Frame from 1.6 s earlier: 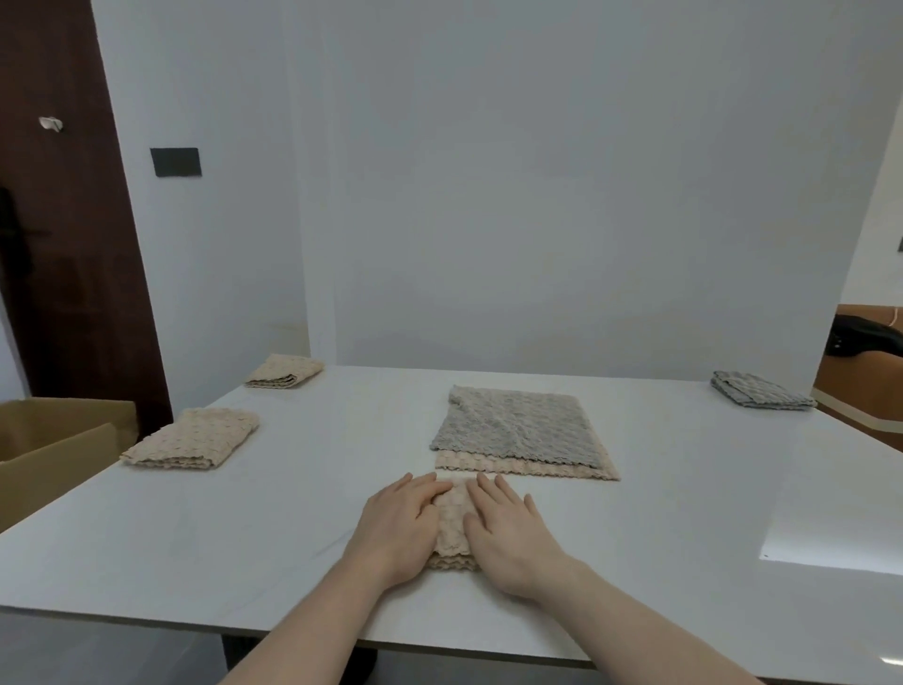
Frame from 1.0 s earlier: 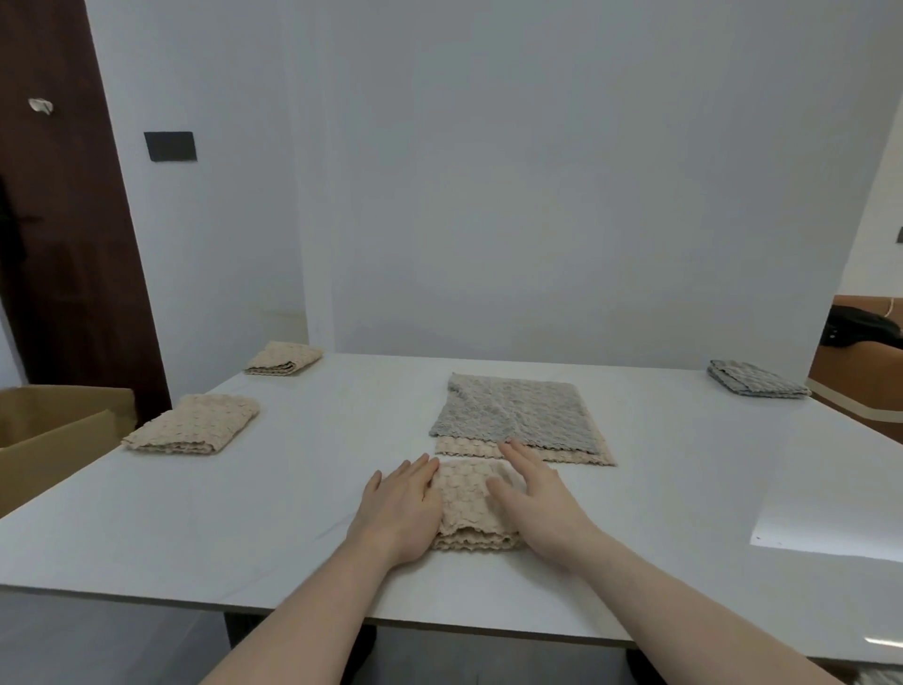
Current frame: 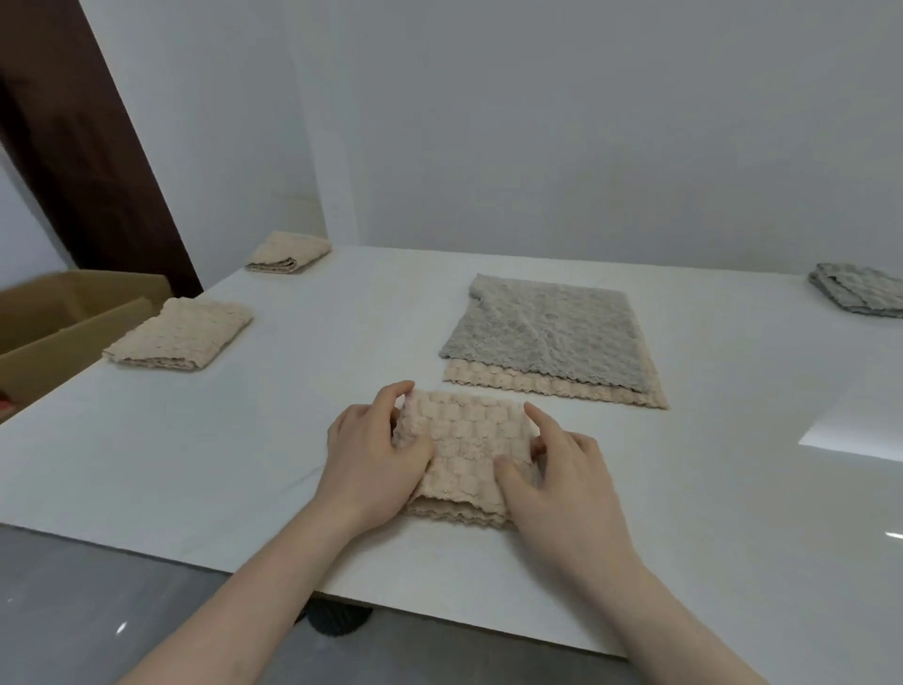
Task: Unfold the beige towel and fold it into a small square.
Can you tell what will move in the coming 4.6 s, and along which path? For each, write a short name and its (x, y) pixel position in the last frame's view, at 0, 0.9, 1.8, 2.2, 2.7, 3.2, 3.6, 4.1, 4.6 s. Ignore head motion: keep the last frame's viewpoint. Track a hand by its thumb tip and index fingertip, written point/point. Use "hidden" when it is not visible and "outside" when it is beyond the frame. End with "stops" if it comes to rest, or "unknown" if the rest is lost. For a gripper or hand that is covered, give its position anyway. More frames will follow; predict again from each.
beige textured towel: (463, 455) (471, 488) (873, 486) outside outside outside outside outside outside
left hand: (424, 438)/(417, 385) (407, 413)/(398, 396) outside/(879, 311) outside outside outside outside outside outside
right hand: (505, 452)/(529, 395) (557, 431)/(539, 412) outside outside outside outside outside outside outside

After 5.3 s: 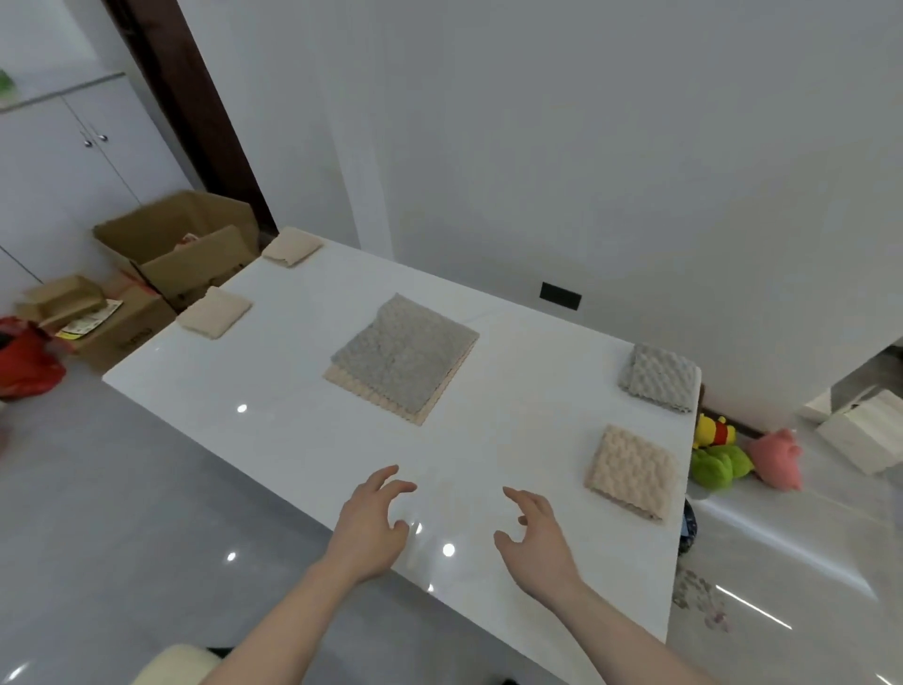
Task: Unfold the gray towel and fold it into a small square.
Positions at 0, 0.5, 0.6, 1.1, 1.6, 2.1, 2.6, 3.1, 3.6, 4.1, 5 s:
gray textured towel: (405, 352) (405, 352) (405, 352) (405, 352) (405, 352) (406, 353) (404, 352) (403, 352) (379, 329) (306, 387) (370, 441)
left hand: (400, 521)/(415, 486) (314, 477)/(332, 444) (306, 452)/(325, 423) (293, 387)/(314, 372) (336, 364)/(354, 345) (349, 371)/(361, 352) (344, 366)/(358, 355) (338, 360)/(349, 358) (291, 299)/(303, 298) (192, 344)/(198, 348) (310, 376)/(309, 384)
right hand: (500, 531)/(504, 488) (414, 467)/(417, 433) (407, 450)/(411, 419) (374, 407)/(389, 383) (394, 393)/(403, 375) (390, 399)/(401, 381) (395, 400)/(398, 393) (405, 406)/(394, 399) (387, 346)/(377, 332) (304, 400)/(300, 406) (400, 423)/(396, 433)

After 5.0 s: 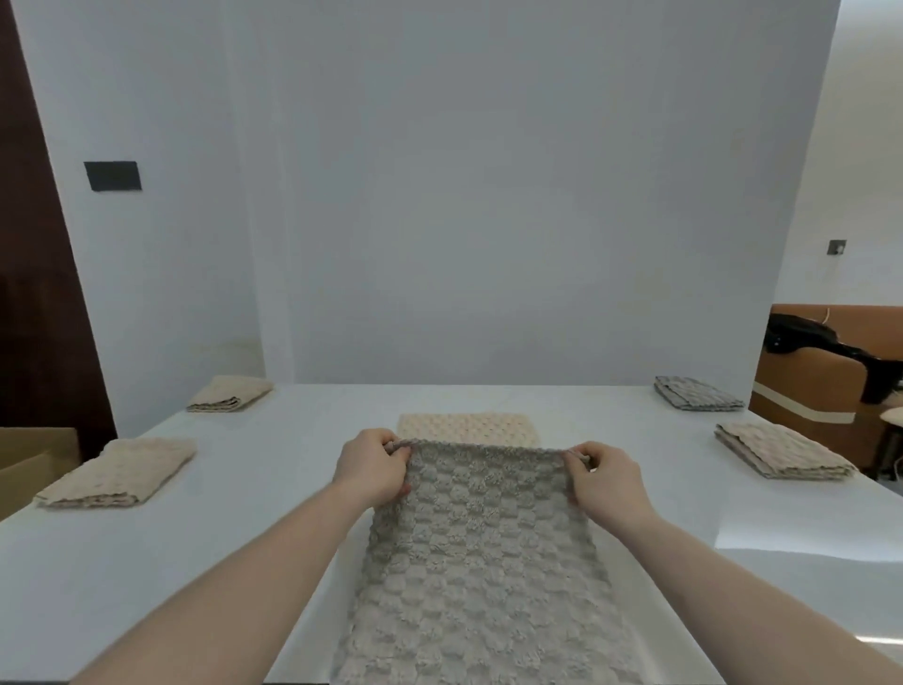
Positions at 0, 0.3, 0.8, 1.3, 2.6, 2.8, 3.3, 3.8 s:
gray textured towel: (487, 565) (480, 562) (485, 565) (478, 564) (493, 581) (491, 565) (490, 540) (481, 544)
left hand: (402, 447)/(403, 462) (405, 466)/(403, 479) (403, 466)/(406, 475) (385, 468)/(393, 474) (495, 582)/(484, 529) (494, 561)/(484, 513) (493, 534)/(484, 492) (457, 557)/(441, 507)
right hand: (570, 453)/(569, 475) (557, 472)/(549, 477) (559, 465)/(552, 465) (572, 477)/(562, 484) (514, 566)/(521, 520) (514, 547)/(521, 504) (514, 524)/(520, 487) (523, 542)/(536, 496)

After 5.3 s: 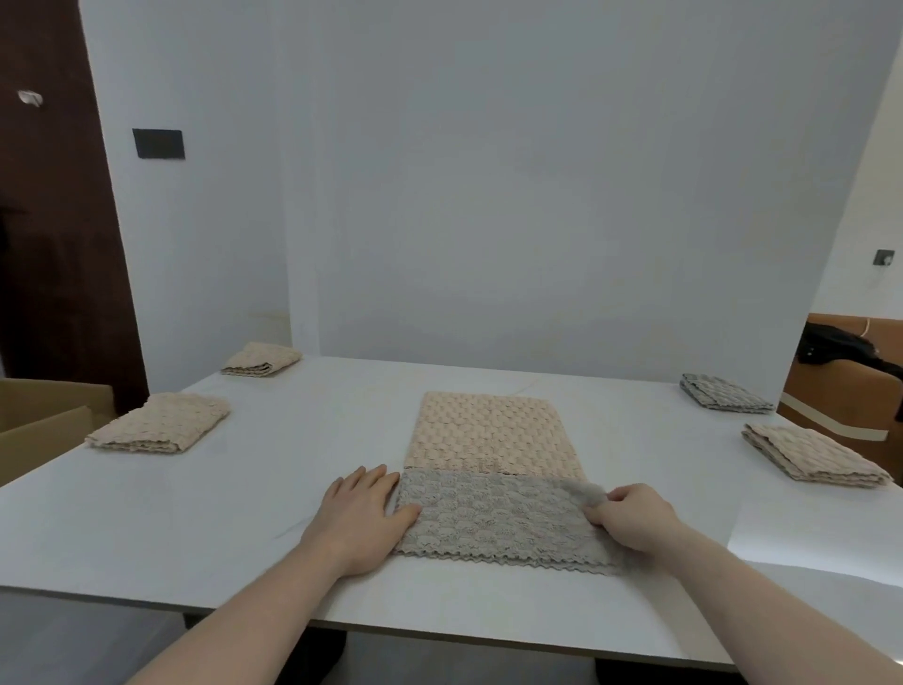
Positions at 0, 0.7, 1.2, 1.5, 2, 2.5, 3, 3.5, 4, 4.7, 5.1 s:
gray textured towel: (501, 518) (462, 507) (436, 510) (443, 509) (435, 508) (451, 513) (452, 511) (452, 510) (452, 513) (497, 458) (407, 441)
left hand: (415, 499)/(395, 465) (415, 498)/(397, 467) (386, 479)/(400, 474) (421, 494)/(399, 505) (410, 481)/(414, 463) (417, 498)/(425, 471) (417, 496)/(423, 469) (415, 492)/(407, 460) (431, 504)/(417, 477) (481, 462)/(449, 446) (365, 429)/(353, 408)
right hand: (589, 515)/(598, 525) (480, 443)/(494, 428) (443, 466)/(439, 453) (473, 521)/(461, 512) (447, 507)/(448, 468) (478, 517)/(495, 476) (487, 519)/(487, 481) (499, 504)/(500, 484) (492, 513)/(500, 483) (551, 444)/(550, 432) (438, 414)/(446, 439)

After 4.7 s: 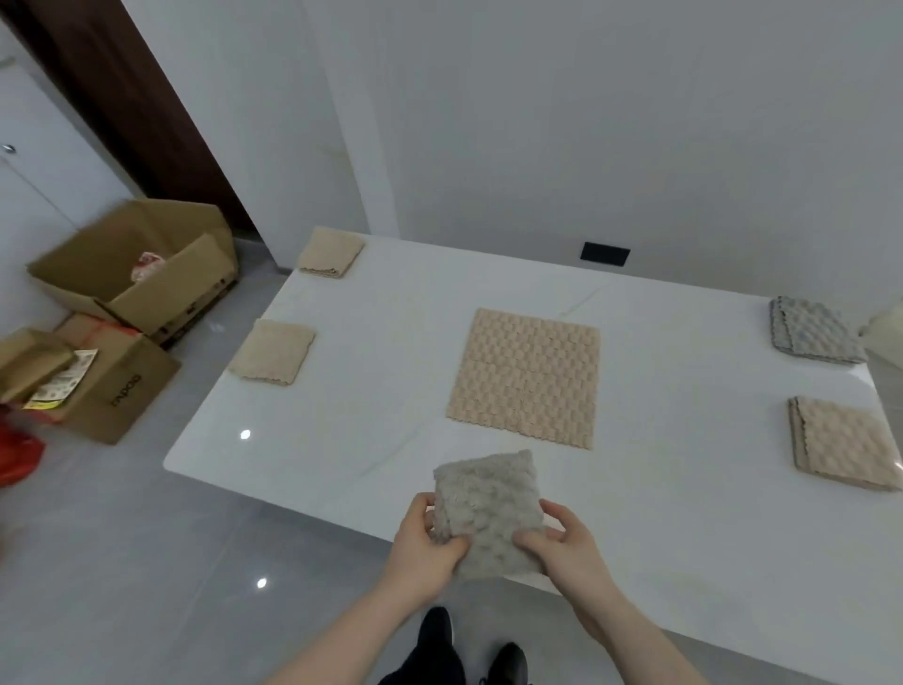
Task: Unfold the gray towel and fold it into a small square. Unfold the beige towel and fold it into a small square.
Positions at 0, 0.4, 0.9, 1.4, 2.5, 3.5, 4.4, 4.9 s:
gray textured towel: (488, 514) (426, 501) (342, 437) (331, 430) (329, 446) stops
beige textured towel: (528, 376) (528, 376) (528, 376) (528, 376) (528, 376) (528, 376) (527, 389) (528, 406)
left hand: (467, 543)/(453, 513) (393, 514)/(385, 491) (302, 448)/(306, 420) (291, 441)/(308, 421) (325, 409)/(354, 398) (486, 457)/(486, 408) (492, 467)/(490, 427) (466, 469)/(474, 463)
right hand: (517, 543)/(527, 515) (442, 507)/(449, 514) (343, 444)/(355, 451) (326, 436)/(335, 440) (376, 458)/(395, 438) (578, 488)/(585, 459) (563, 461)/(574, 456) (592, 488)/(586, 484)

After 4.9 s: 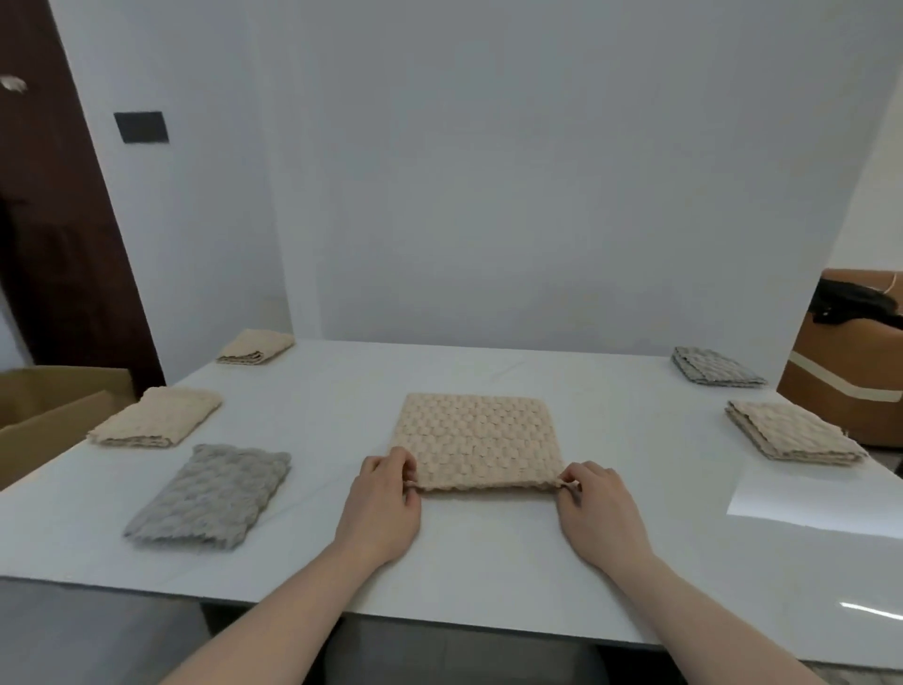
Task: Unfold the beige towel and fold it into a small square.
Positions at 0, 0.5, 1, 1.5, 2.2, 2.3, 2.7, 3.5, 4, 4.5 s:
beige textured towel: (477, 441) (491, 452) (538, 447) (564, 473) (554, 508) (554, 495) (553, 494) (555, 513) stops
left hand: (409, 490)/(419, 474) (410, 501)/(422, 496) (445, 409)/(436, 423) (467, 324)/(460, 334) (469, 410)/(475, 415) (469, 406)/(474, 410) (470, 409)/(474, 414) (471, 530)/(472, 531) (477, 535)/(474, 535) (537, 511)/(531, 476)
right hand: (570, 493)/(561, 492) (586, 506)/(579, 510) (692, 417)/(678, 431) (710, 348)/(697, 368) (646, 428)/(630, 431) (647, 425)/(627, 419) (662, 435)/(637, 429) (676, 554)/(661, 559) (678, 541)/(673, 560) (592, 500)/(587, 466)

